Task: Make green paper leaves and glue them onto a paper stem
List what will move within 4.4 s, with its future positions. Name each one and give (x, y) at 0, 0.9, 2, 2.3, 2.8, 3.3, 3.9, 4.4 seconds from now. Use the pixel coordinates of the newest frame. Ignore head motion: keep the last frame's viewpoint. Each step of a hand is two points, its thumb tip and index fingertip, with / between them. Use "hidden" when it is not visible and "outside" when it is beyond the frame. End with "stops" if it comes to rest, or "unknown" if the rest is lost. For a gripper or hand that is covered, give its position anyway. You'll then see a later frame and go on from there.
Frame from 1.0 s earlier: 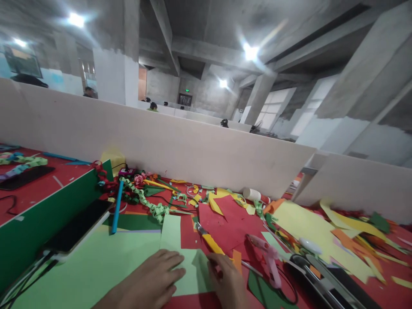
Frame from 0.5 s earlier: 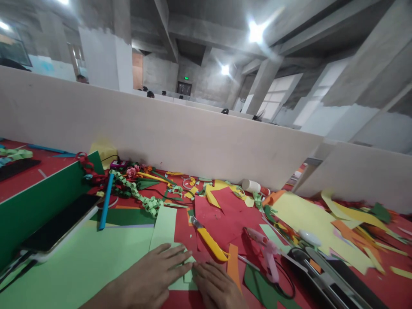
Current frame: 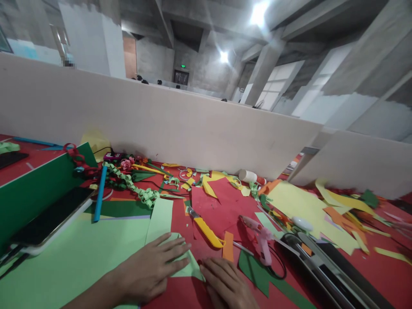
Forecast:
left hand: (156, 275)/(192, 262) (159, 277)/(192, 266) (163, 277)/(190, 271) (158, 277)/(190, 272) (162, 277)/(190, 273) (166, 278)/(191, 272) (164, 279)/(192, 272) (170, 284)/(195, 270)
right hand: (212, 281)/(199, 269) (213, 282)/(199, 274) (213, 283)/(198, 276) (219, 286)/(203, 277) (216, 280)/(207, 277) (222, 278)/(213, 277) (219, 282)/(205, 273) (218, 282)/(204, 274)

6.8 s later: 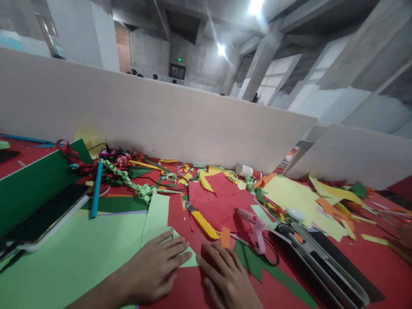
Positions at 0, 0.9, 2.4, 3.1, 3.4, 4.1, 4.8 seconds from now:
yellow utility knife: (203, 223) (203, 223) (198, 215) (175, 237) (175, 238) (172, 236) (172, 240)
folded light green paper piece: (191, 257) (177, 254) (184, 245) stops
left hand: (169, 270)/(195, 257) (170, 268)/(183, 239) (158, 245)/(171, 230) (158, 245)/(171, 225) (159, 245)/(172, 225) (159, 246)/(171, 226) (163, 246)/(173, 226)
right hand: (208, 275)/(195, 256) (185, 261)/(180, 238) (205, 223)/(198, 217) (184, 252)/(176, 228) (184, 253)/(176, 228) (185, 261)/(173, 235) (186, 265)/(176, 241)

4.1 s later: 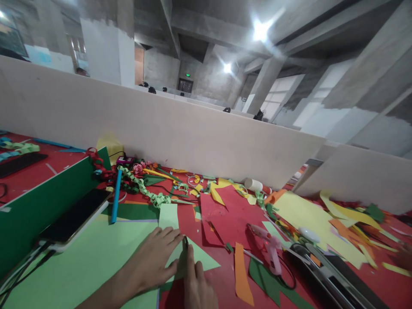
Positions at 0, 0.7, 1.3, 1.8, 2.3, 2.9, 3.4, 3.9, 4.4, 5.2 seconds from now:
yellow utility knife: (187, 249) (187, 252) (188, 259) (194, 258) (189, 250) (187, 250) (186, 251) (186, 252) (186, 252) (187, 258)
left hand: (175, 258)/(186, 238) (179, 258)/(188, 238) (179, 260)/(188, 239) (178, 261)/(187, 238) (180, 261)/(189, 234) (179, 262)/(189, 236) (180, 262)/(188, 239) (180, 266)/(187, 242) stops
right hand: (198, 277)/(185, 248) (199, 281)/(188, 255) (204, 290)/(190, 263) (202, 281)/(193, 252) (196, 266)/(189, 242) (197, 272)/(188, 245) (199, 276)/(187, 247) (201, 276)/(188, 245) (200, 282)/(187, 250) (202, 293)/(188, 259)

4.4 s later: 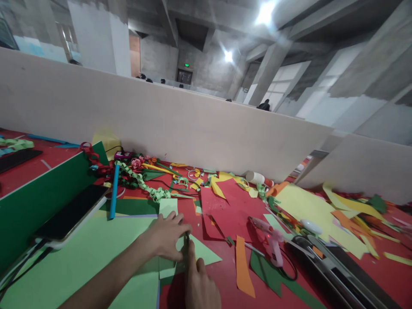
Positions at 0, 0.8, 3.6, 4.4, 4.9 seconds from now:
yellow utility knife: (187, 245) (188, 251) (241, 254) (245, 256) (245, 256)
folded light green paper piece: (203, 253) (203, 254) (202, 253) (189, 221) (181, 223)
left hand: (181, 259)/(187, 237) (180, 261)/(189, 235) (176, 255)/(192, 234) (183, 222)/(183, 218) (183, 217)/(168, 227)
right hand: (202, 275)/(188, 244) (203, 285)/(189, 252) (245, 267)/(239, 251) (201, 222)/(201, 219) (187, 225)/(186, 222)

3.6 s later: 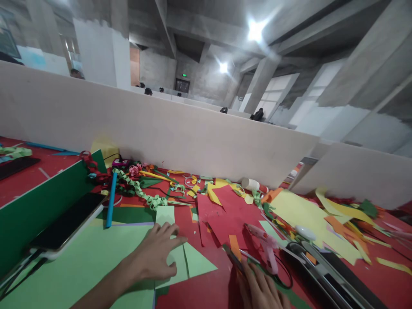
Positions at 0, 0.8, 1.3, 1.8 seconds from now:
folded light green paper piece: (198, 261) (185, 228) (176, 230) (169, 227)
left hand: (172, 264)/(188, 241) (178, 229)/(179, 225) (178, 223)/(164, 234) (178, 229)/(175, 234)
right hand: (240, 275)/(234, 258) (196, 229)/(196, 226) (182, 232)/(182, 229) (185, 238)/(189, 217)

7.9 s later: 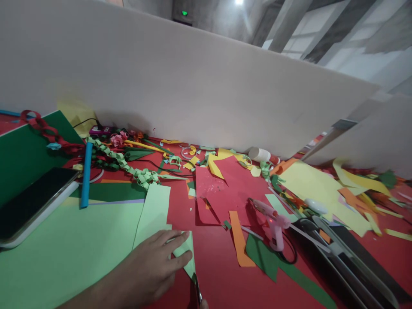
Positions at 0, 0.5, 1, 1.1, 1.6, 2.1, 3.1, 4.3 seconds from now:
yellow utility knife: hidden hidden (256, 257) (247, 244) (237, 250) stops
folded light green paper piece: (185, 252) (186, 254) (186, 251) (182, 246) (165, 217) (163, 216) (161, 216) (147, 193)
left hand: (168, 265)/(191, 256) (170, 265)/(190, 257) (177, 251)/(185, 253) (173, 238)/(179, 243) (161, 217)/(164, 224) (162, 211)/(164, 220) (159, 212)/(162, 218) (147, 196)/(149, 200)

